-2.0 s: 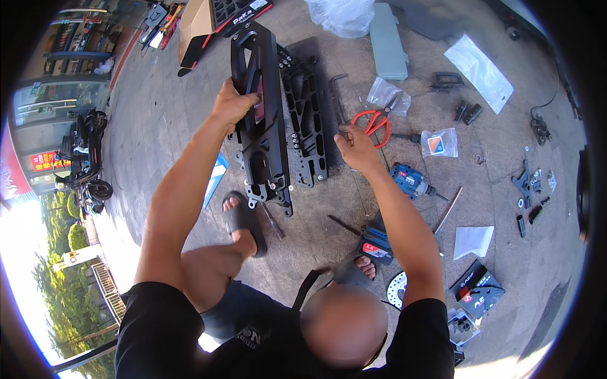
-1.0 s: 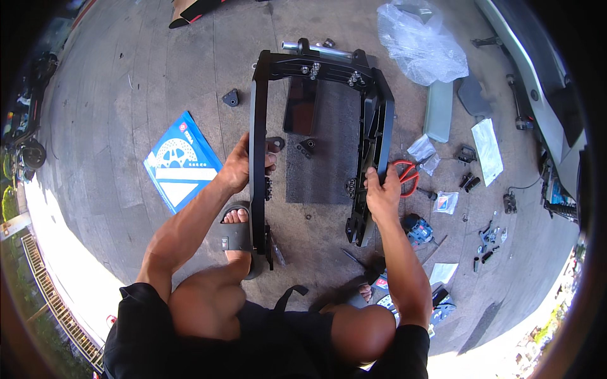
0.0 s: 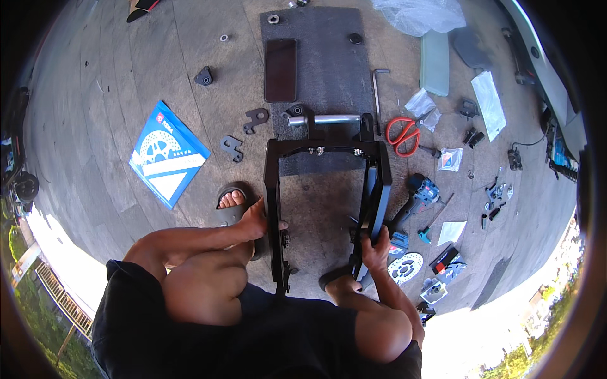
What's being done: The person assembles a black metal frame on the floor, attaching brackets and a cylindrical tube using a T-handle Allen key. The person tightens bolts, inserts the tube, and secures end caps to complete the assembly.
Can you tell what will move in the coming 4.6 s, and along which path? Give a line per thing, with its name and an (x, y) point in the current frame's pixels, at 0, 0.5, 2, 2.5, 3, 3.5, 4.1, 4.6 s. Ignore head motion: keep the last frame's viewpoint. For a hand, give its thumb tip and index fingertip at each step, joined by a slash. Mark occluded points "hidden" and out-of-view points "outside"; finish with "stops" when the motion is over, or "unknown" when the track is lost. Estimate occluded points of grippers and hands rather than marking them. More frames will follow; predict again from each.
black U-shaped metal frame: (324, 146) (323, 153) (319, 148) (320, 157) (347, 158) (364, 170) (414, 214) (392, 224)
silver cylindrical tube: (324, 119) (322, 125) (318, 124) (320, 128) (361, 126) (359, 125) (362, 131) (337, 155)
left hand: (286, 226)/(276, 203) (278, 228)/(269, 214) (249, 187)/(258, 178) (245, 176)/(256, 180) (260, 154)/(292, 173) (282, 134)/(315, 162) (325, 146)/(329, 141) (326, 259)/(359, 200)
right hand: (366, 233)/(372, 226) (357, 243)/(365, 233) (374, 214)/(374, 208) (356, 221)/(364, 212) (395, 250)/(388, 232) (400, 248)/(380, 236) (418, 322)/(408, 294) (375, 284)/(372, 269)

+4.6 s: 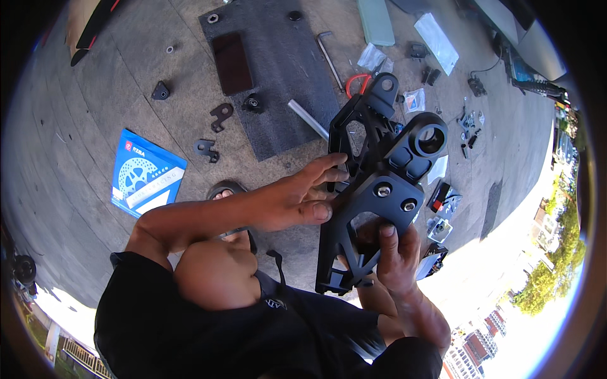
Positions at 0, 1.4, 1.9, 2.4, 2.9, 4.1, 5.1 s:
black U-shaped metal frame: (379, 166) (268, 146) (276, 123) (291, 130) (303, 127) (301, 121) (301, 121)
silver cylindrical tube: (309, 119) (298, 89) (355, 56) stops
black triangular bracket: (252, 102) (252, 102) (252, 102) (252, 102) (252, 102) (184, 97) (210, 97)
left hand: (331, 214)/(342, 155) (227, 205)/(210, 164) (234, 182)/(210, 140) (249, 161)/(238, 143) (262, 151)/(252, 139) (175, 101)/(199, 84) (209, 98)/(216, 78)
right hand: (385, 225)/(377, 215) (319, 112)/(315, 94) (346, 163)/(339, 157) (347, 164)/(356, 164) (355, 157)/(364, 160) (330, 181)/(328, 165) (325, 186)/(322, 169)

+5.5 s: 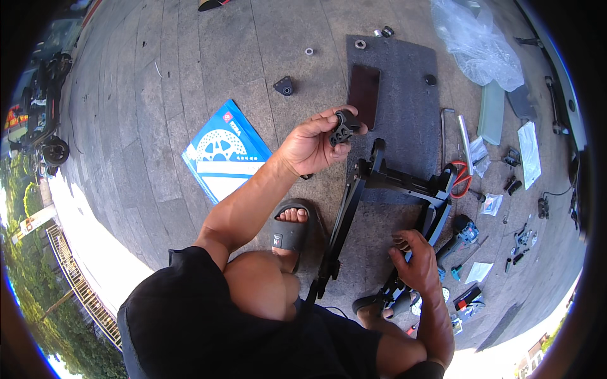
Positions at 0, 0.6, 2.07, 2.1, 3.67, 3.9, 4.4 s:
black U-shaped metal frame: (403, 185) (403, 185) (403, 185) (403, 185) (398, 190) (387, 176) (386, 176)
black triangular bracket: (344, 128) (308, 116) (302, 115) stops
left hand: (329, 115)/(352, 111) (308, 119)/(311, 105) (378, 167)/(370, 145) (378, 167)/(370, 145) (438, 185)/(437, 160) (438, 188)/(437, 165) (442, 189)/(439, 165)
right hand: (393, 252)/(399, 237) (395, 252)/(401, 238) (438, 180)/(438, 171) (438, 180)/(438, 171) (424, 204)/(419, 187) (423, 205)/(421, 190) (421, 201)/(416, 192)

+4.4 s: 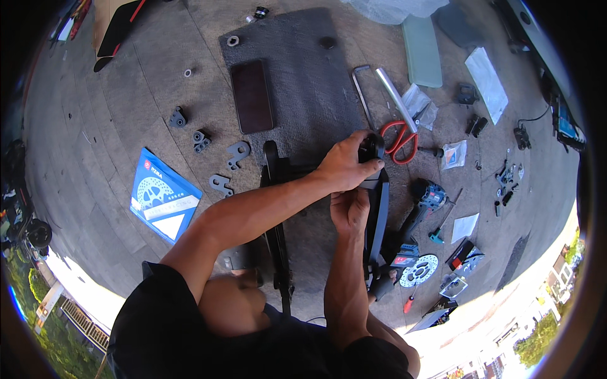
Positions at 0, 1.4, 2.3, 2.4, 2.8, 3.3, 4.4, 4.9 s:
black U-shaped metal frame: (303, 172) (319, 178) stops
silver cylindrical tube: (397, 99) (322, 143) (327, 146) (329, 147) (322, 147) (325, 146) stops
left hand: (378, 163)/(369, 136) (258, 124)/(276, 124) (296, 155)/(297, 143) (295, 155)/(297, 143) (292, 155)/(295, 143) stops
right hand: (360, 182)/(352, 173) (367, 148)/(362, 134) (368, 155)/(370, 126) (373, 158)/(377, 130) (366, 159)/(366, 137) (358, 160)/(362, 133) (363, 155)/(366, 132) (358, 150)/(360, 126)

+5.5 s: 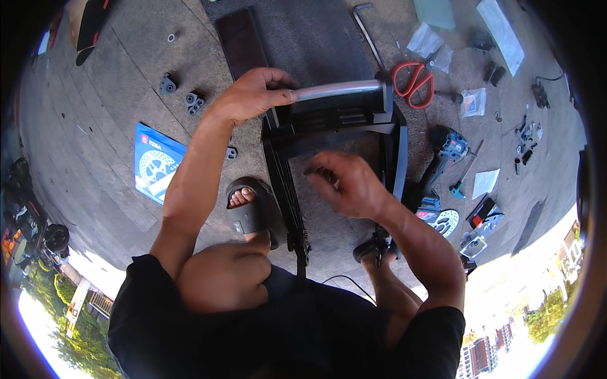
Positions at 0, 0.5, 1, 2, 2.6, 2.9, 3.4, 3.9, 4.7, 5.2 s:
black U-shaped metal frame: (332, 123) (332, 123) (332, 123) (339, 117) (341, 121) (335, 114) (335, 117) (333, 112) (350, 132) (350, 130)
silver cylindrical tube: (337, 89) (331, 82) (301, 28) (329, 57) stops
teal T-handle Allen key: (465, 174) (465, 174) (465, 174) (466, 179) (323, 192) (306, 173) (287, 163) (303, 161) (311, 200) (312, 183)
left hand: (294, 98)/(296, 88) (287, 89)/(293, 82) (262, 36)/(267, 30) (261, 89)/(256, 83) (271, 76)/(278, 89) (269, 76)/(272, 82) (271, 80)/(274, 86) (273, 77)/(274, 82) (284, 78)/(283, 91) (278, 81)/(279, 97)
right hand: (322, 169)/(320, 160) (319, 220)/(321, 210) (344, 233)/(345, 224) (462, 186)/(468, 181) (337, 207)/(331, 195) (320, 188)/(312, 178) (300, 170)/(288, 179) (321, 166)/(312, 172) (312, 229)/(312, 197) (315, 196)/(314, 183)

